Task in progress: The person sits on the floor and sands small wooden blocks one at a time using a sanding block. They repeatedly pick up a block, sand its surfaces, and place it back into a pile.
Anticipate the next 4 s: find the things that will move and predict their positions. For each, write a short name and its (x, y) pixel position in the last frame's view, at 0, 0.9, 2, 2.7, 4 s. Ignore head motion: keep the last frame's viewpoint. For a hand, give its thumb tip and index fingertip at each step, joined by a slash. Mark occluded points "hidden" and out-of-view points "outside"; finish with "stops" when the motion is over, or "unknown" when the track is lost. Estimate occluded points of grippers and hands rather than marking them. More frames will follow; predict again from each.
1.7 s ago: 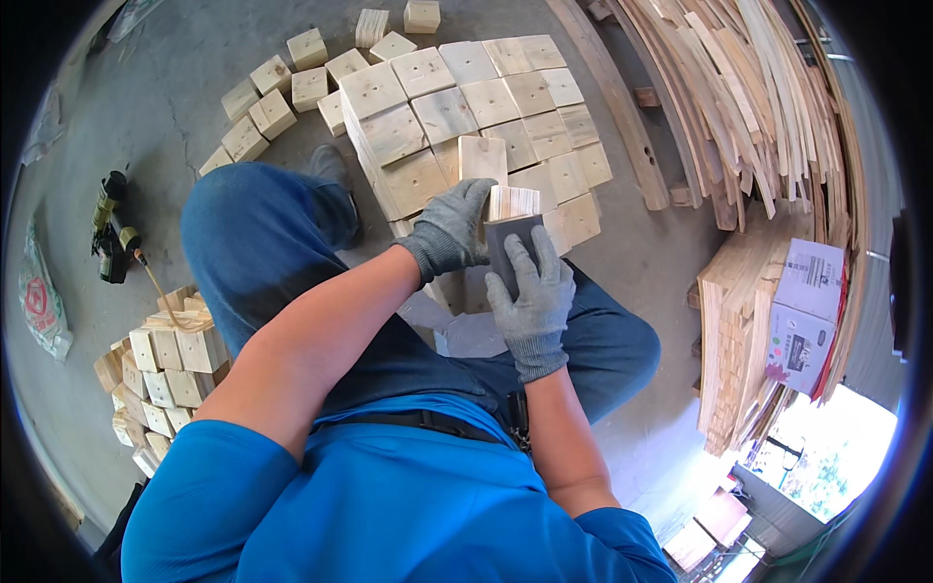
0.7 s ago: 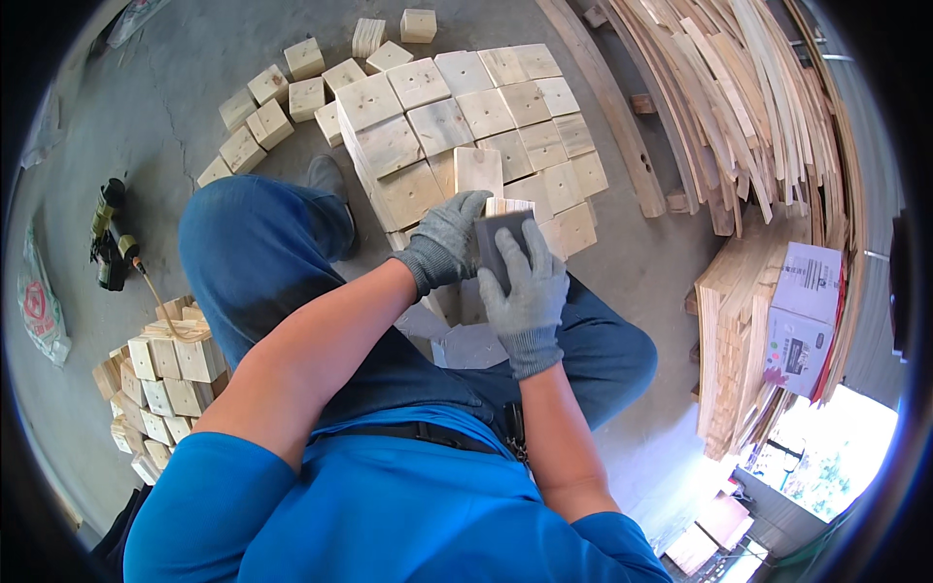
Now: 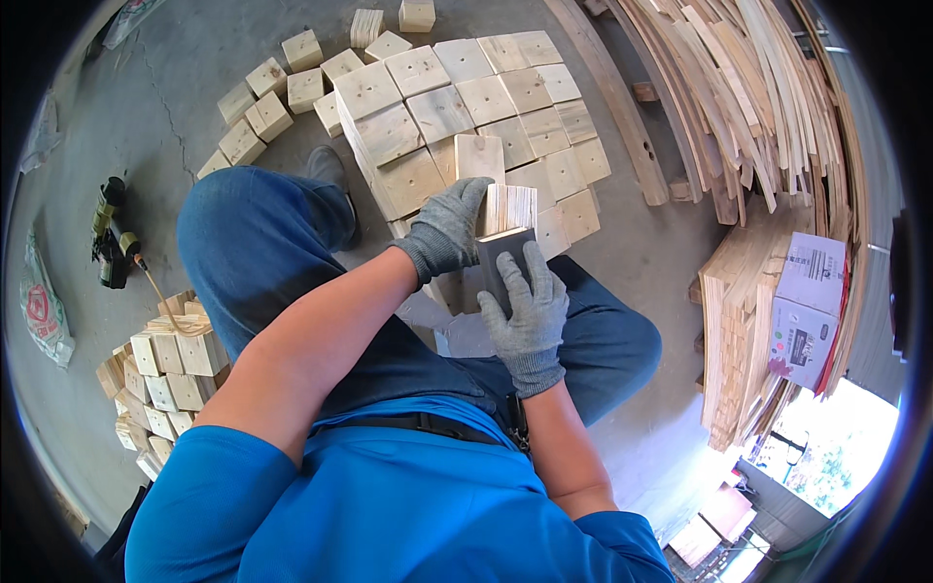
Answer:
black sanding block: (509, 265) (548, 214) (547, 257) (540, 248) (521, 250)
pale wooden block with hole: (509, 210) (503, 215) (507, 170) (505, 211) (510, 204)
left hand: (495, 245)/(487, 181) (489, 249)/(485, 181) (489, 206)/(498, 134) (469, 265)/(505, 205) (492, 244)/(490, 178)
right hand: (487, 298)/(503, 256) (526, 234)/(557, 200) (534, 263)/(563, 246) (527, 255)/(556, 237) (499, 279)/(523, 240)

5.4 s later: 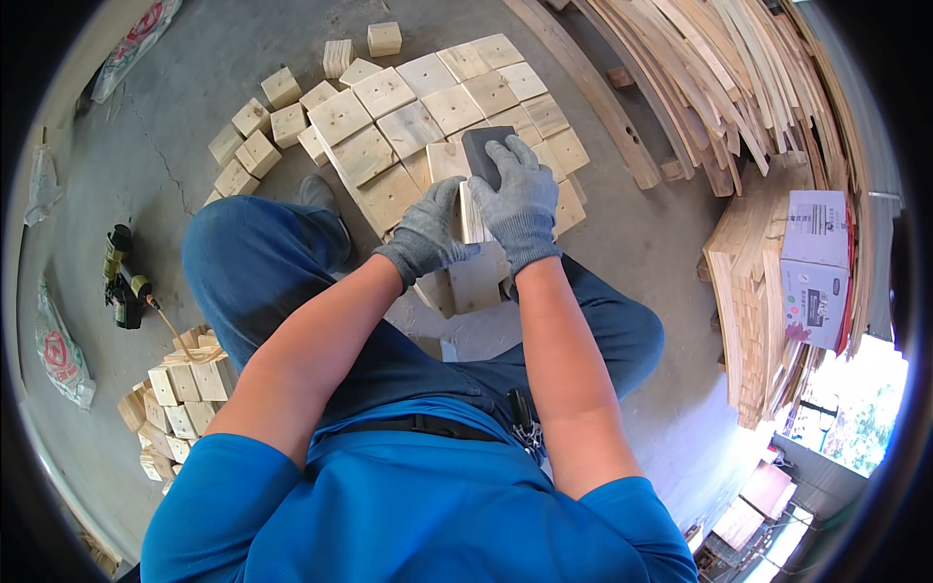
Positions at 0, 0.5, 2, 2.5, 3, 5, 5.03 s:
black sanding block: (491, 157) (506, 252) (523, 201) (528, 275) (529, 273) (491, 190) (493, 181)
left hand: (478, 244)/(463, 178) (478, 246)/(464, 183) (475, 247)/(464, 184) (473, 252)/(458, 179) (465, 244)/(454, 167) (458, 254)/(455, 180) (459, 254)/(457, 180)
right hand: (478, 181)/(494, 147) (490, 284)/(507, 245) (505, 222)/(530, 186) (511, 291)/(540, 260) (515, 284)/(545, 260) (481, 224)/(499, 184) (483, 215)/(501, 176)

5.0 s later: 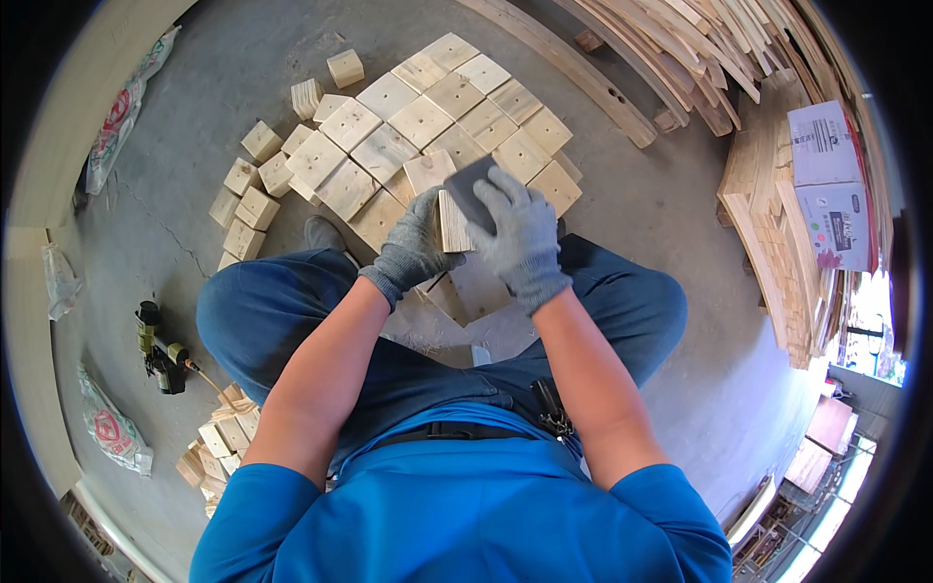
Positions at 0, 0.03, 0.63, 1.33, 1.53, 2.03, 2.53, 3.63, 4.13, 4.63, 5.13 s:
black sanding block: (475, 192) (475, 183) (496, 269) (496, 220) (476, 224) (490, 243) (491, 213) (484, 251) stops
pale wooden block with hole: (459, 222) (461, 221) (470, 219) (374, 192) (391, 205) (447, 232) (498, 243) (585, 167) (570, 169) stops
left hand: (463, 261)/(443, 190) (463, 261)/(444, 190) (470, 254)/(445, 190) (383, 205)/(359, 180) (392, 222)/(375, 193) (457, 267)/(423, 210) (476, 280)/(468, 213) (464, 266)/(456, 216) stops
right hand: (474, 228)/(481, 185) (474, 219)/(481, 176) (488, 305)/(493, 262) (483, 245)/(503, 209) (467, 254)/(484, 213) (490, 249)/(506, 217) (466, 271)/(513, 221) (593, 154)/(586, 154) (566, 158)/(566, 159) (569, 163)/(578, 164) (573, 158)/(579, 164)

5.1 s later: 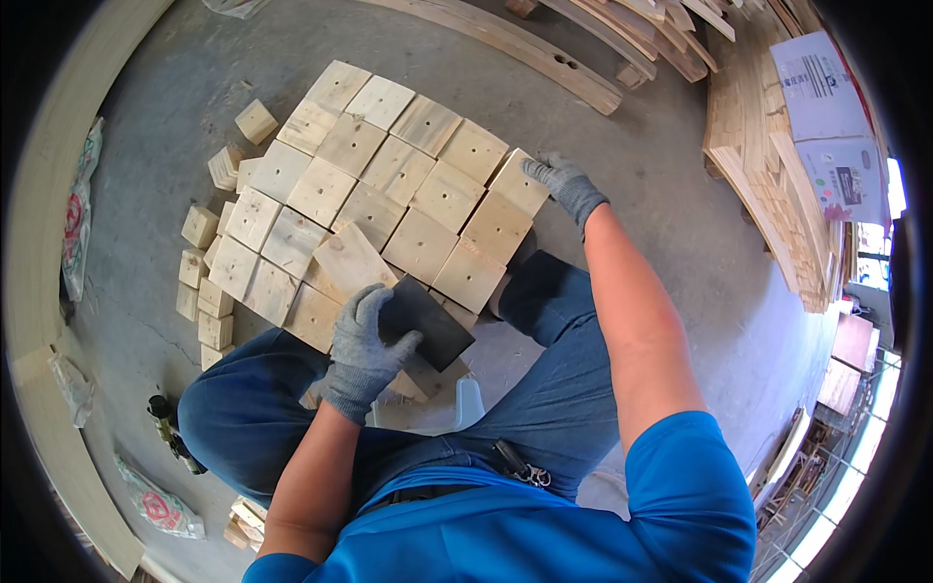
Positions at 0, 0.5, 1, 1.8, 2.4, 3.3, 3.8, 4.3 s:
left hand: (412, 336)/(386, 293) (409, 337)/(385, 294) (410, 336)/(385, 294) (412, 332)/(387, 293) (411, 333)/(388, 292) (411, 327)/(388, 287) (399, 332)/(370, 295) (372, 325)/(355, 302)
right hand: (517, 164)/(530, 164) (515, 168)/(522, 169) (547, 156)/(542, 156) (530, 192)/(529, 192) (531, 183)/(529, 186) (537, 202)/(509, 206) (499, 216)/(480, 229) (541, 220)/(524, 223)

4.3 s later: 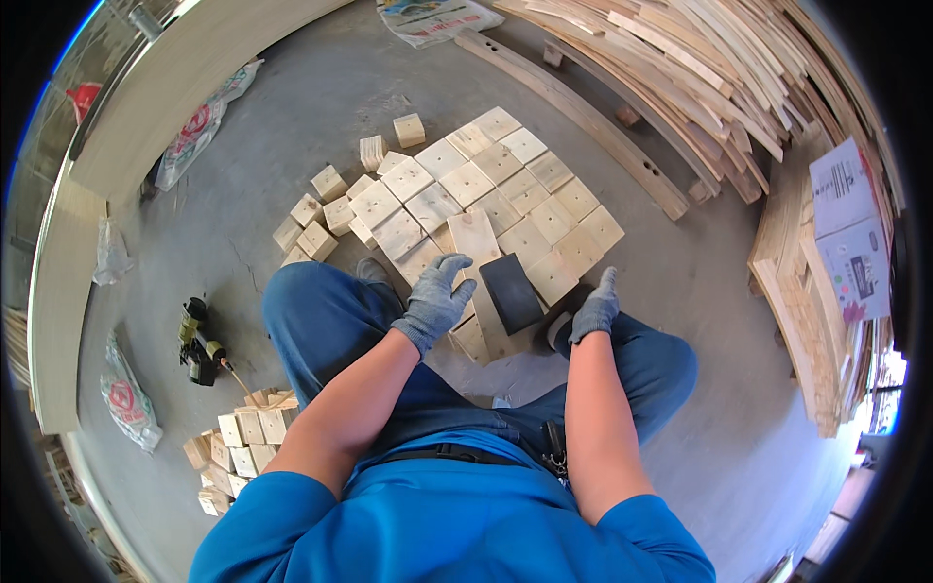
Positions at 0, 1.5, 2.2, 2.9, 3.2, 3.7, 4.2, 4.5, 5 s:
left hand: (473, 285)/(467, 263) (508, 299)/(509, 275) (508, 286)/(511, 268) (505, 300)/(506, 280) (486, 296)/(488, 275) (474, 284)/(472, 261) (469, 280)/(469, 251) (474, 282)/(472, 256) (517, 328)/(523, 307)
right hand: (610, 268)/(595, 274) (554, 175)/(552, 178) (544, 106)/(565, 100) (484, 272)/(508, 231) (477, 248)/(485, 216) (446, 224)/(442, 202) (442, 221)/(440, 210) (441, 246)/(442, 231) (454, 324)/(449, 304)

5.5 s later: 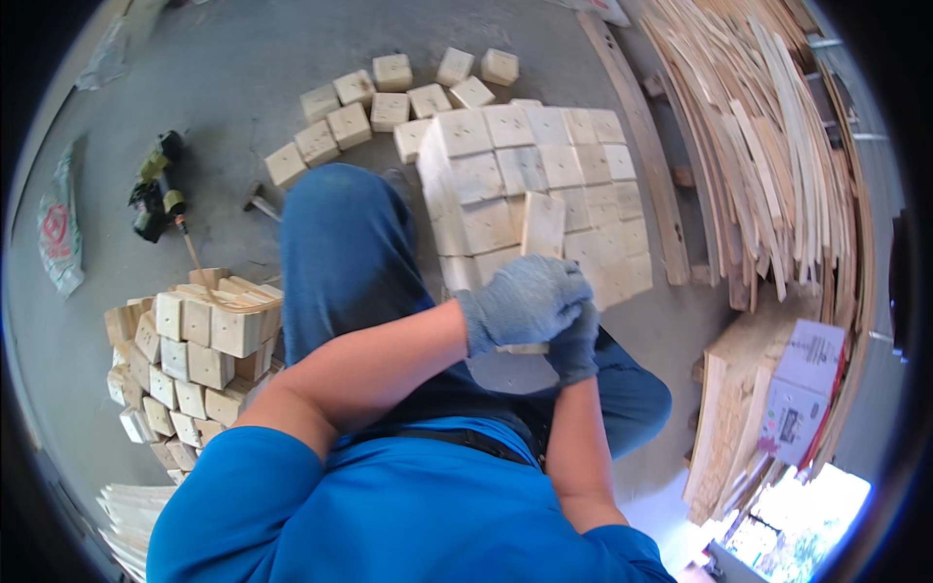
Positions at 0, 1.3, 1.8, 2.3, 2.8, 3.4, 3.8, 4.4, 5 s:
small wooden block: (316, 143) (316, 143) (316, 143) (316, 143) (317, 148) (322, 159) (316, 164) (488, 67) (586, 135)
small wooden block: (286, 165) (286, 165) (286, 165) (286, 165) (295, 175) (306, 186) (340, 163) (451, 102) (563, 158)
left hand: (575, 311)/(579, 301) (414, 88)/(386, 12) (311, 181)/(309, 125) (303, 185)/(305, 137) (298, 177)/(299, 136) (308, 192)/(298, 146) (306, 198)/(287, 151) (450, 93)/(458, 24) (554, 155)/(561, 95)
right hand: (543, 302)/(550, 283) (707, 324)/(705, 317) (705, 328)/(704, 321) (704, 332)/(702, 326) (690, 311)/(692, 308) (681, 307)/(687, 306) (681, 306)/(686, 306) (686, 313)/(688, 305) (676, 313)/(681, 304)

